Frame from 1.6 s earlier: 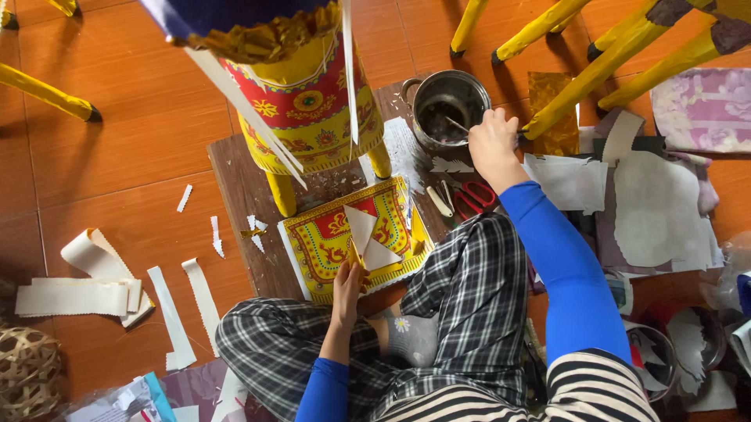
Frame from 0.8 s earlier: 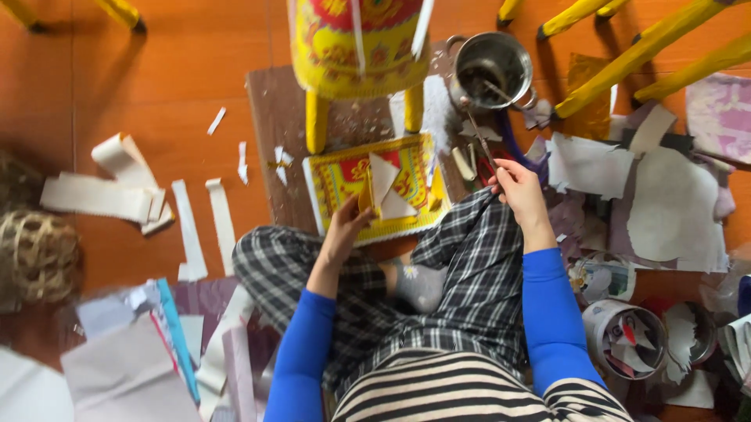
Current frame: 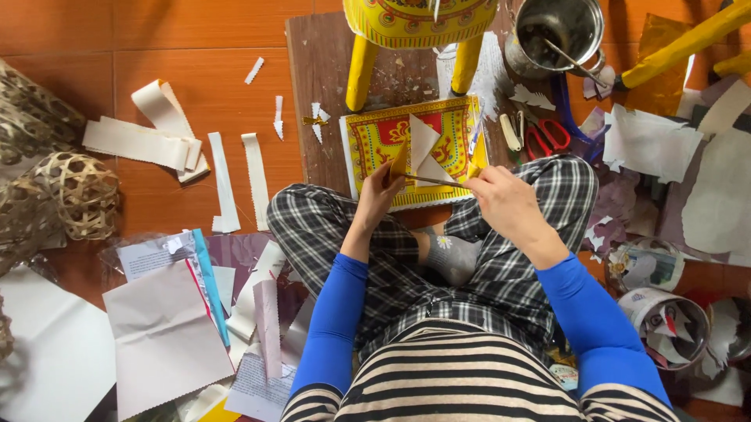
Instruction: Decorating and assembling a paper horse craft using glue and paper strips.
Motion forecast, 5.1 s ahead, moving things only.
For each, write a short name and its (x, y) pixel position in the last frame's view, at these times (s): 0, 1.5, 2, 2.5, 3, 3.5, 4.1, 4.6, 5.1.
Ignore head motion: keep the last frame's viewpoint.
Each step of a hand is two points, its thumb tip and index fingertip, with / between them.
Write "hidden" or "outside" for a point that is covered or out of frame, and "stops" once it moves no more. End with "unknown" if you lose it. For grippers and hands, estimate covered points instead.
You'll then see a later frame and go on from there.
folded yellow paper ear: (399, 163) (249, 182) (334, 152) (396, 186) (408, 193) (406, 194) (405, 193) (406, 163) (408, 173)
folded yellow paper ear: (478, 157) (478, 157) (478, 157) (478, 157) (478, 157) (478, 157) (478, 157) (481, 151) (424, 172)
thin glue stick: (434, 179) (568, 76) stops
small white-backed foil triangle: (278, 129) (236, 163) (322, 162) (415, 201) (434, 211) hidden hidden hidden hidden
left hand: (404, 177)/(399, 161) (259, 181)/(251, 176) (339, 168)/(333, 151) (400, 198)/(400, 188) (402, 206)/(404, 200) (403, 203)/(406, 203) (402, 200)/(401, 204) (394, 165)/(382, 155) (417, 178)/(419, 181)
right hand: (481, 182)/(470, 179) (280, 160)/(270, 157) (357, 165)/(356, 163) (405, 191)/(405, 190) (411, 202)/(419, 172) (413, 194)/(419, 167) (422, 176)/(425, 157) (465, 170)/(467, 172) (437, 181)/(430, 178)

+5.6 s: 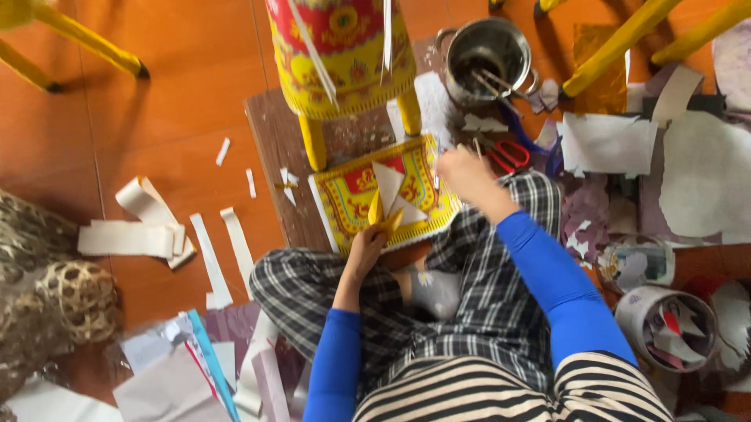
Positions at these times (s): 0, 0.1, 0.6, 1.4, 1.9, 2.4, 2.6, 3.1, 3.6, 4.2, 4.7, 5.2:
folded yellow paper ear: (392, 222) (384, 218) (372, 211) (372, 214) (349, 215) (237, 251) (240, 250) (250, 243) (319, 247) (338, 245) (343, 270) (349, 259)
thin glue stick: (490, 88) (490, 84) (490, 104) (407, 208) (503, 86) hidden hidden hidden hidden (459, 95) stops
small gold foil piece: (284, 185) (284, 185) (284, 185) (284, 185) (284, 185) (284, 185) (284, 185) (298, 210) (329, 243) hidden hidden hidden
left hand: (385, 232)/(388, 229) (381, 226)/(385, 226) (372, 225)/(375, 212) (375, 223)/(377, 209) (359, 228)/(361, 218) (252, 253)/(252, 241) (256, 251)/(255, 239) (265, 245)/(264, 233) (326, 255)/(332, 243) (337, 250)/(341, 246) (354, 261)/(350, 258) (362, 263)/(356, 258)
right hand: (445, 172)/(444, 173) (476, 125)/(475, 123) (523, 124)/(513, 117) (450, 217)/(445, 212) (534, 120)/(534, 114) (327, 210)/(326, 209) (302, 219)/(281, 211) (298, 227)/(285, 206) (363, 229)/(320, 248) (360, 240)/(341, 209) (353, 254)/(355, 212) (364, 252)/(362, 210)

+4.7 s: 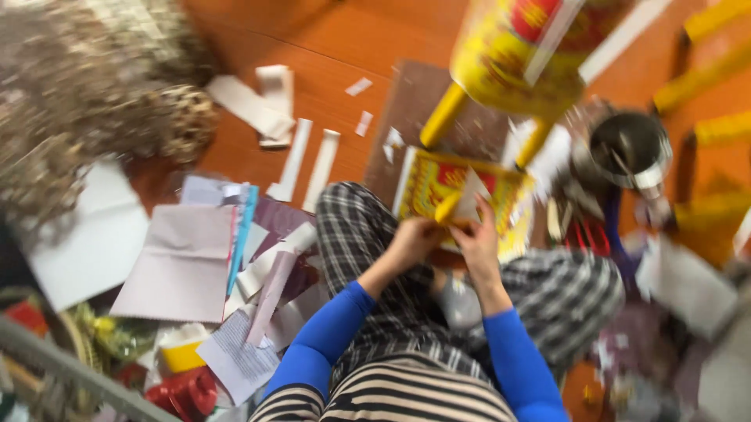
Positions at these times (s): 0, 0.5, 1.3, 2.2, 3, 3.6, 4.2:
folded yellow paper ear: (440, 232) (457, 223) (489, 258) (433, 202) (437, 198) (440, 201) (442, 202)
white paper triangles: (471, 196) (471, 196) (471, 196) (471, 196) (483, 212) (477, 225) (482, 227)
left hand: (445, 234)/(441, 230) (453, 239)/(447, 233) (470, 285)/(487, 280) (451, 218)/(444, 215) (450, 215)/(440, 219) (455, 216)/(450, 218) (456, 213)/(448, 221)
right hand: (451, 227)/(475, 195) (462, 231)/(481, 197) (503, 244)/(504, 228) (473, 225)/(469, 210) (482, 232)/(489, 221) (479, 239)/(491, 229) (481, 234)/(496, 222)

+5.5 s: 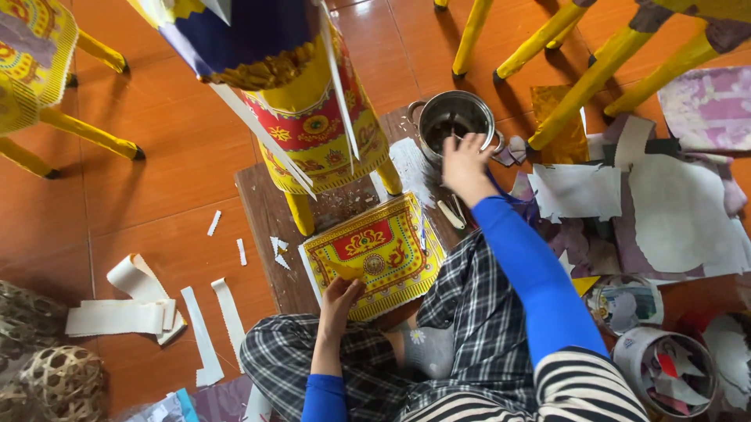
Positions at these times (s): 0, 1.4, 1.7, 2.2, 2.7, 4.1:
folded yellow paper ear: (339, 268) (347, 273) (353, 281) (347, 274) (334, 270) (338, 266)
thin glue stick: (453, 127) hidden (462, 173) (392, 289) (378, 303) (375, 304)
thin glue stick: hidden (454, 156) (462, 166) (395, 275) (383, 290) (379, 291)
right hand: (453, 162)/(455, 135) (482, 152)/(483, 150) (495, 190)/(491, 197) (439, 305)/(430, 295) (431, 314)/(427, 307) (431, 306)/(430, 299)

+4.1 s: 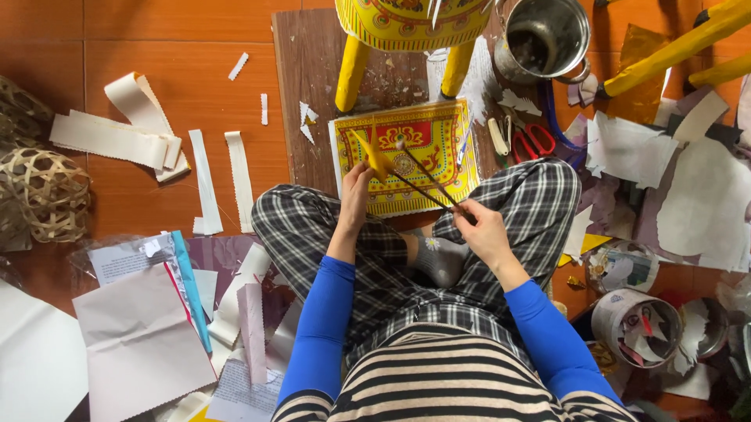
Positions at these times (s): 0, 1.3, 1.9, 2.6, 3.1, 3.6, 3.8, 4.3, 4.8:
folded yellow paper ear: (380, 157) (438, 107) (576, 7) hidden hidden hidden hidden hidden hidden
folded yellow paper ear: (366, 148) (408, 109) (340, 89) hidden hidden hidden hidden hidden hidden
thin glue stick: (420, 190) (662, 133) stops
thin glue stick: (429, 177) (702, 145) stops
left hand: (369, 169)/(380, 172) (422, 149)/(418, 147) (349, 132)/(359, 119) unknown
right hand: (456, 213)/(456, 207) (427, 146)/(420, 133) (540, 57)/(555, 48) unknown

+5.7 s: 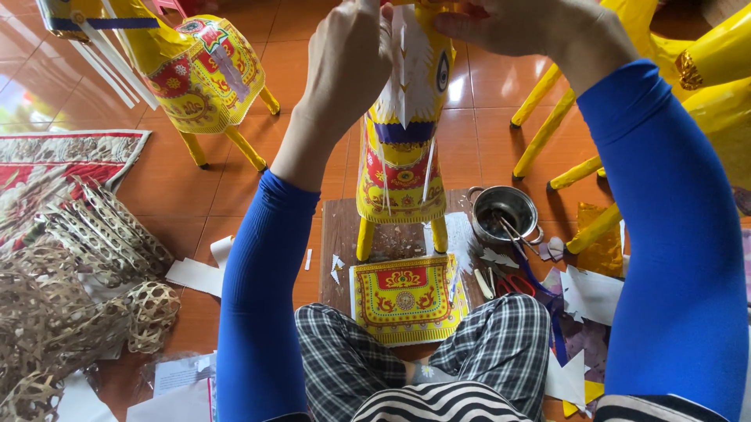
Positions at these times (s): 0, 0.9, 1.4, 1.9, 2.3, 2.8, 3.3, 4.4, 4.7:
pink paper flower: hidden hidden hidden hidden hidden (542, 361) (545, 361) (517, 321) (450, 301)
left hand: (388, 7)/(380, 9) outside unknown

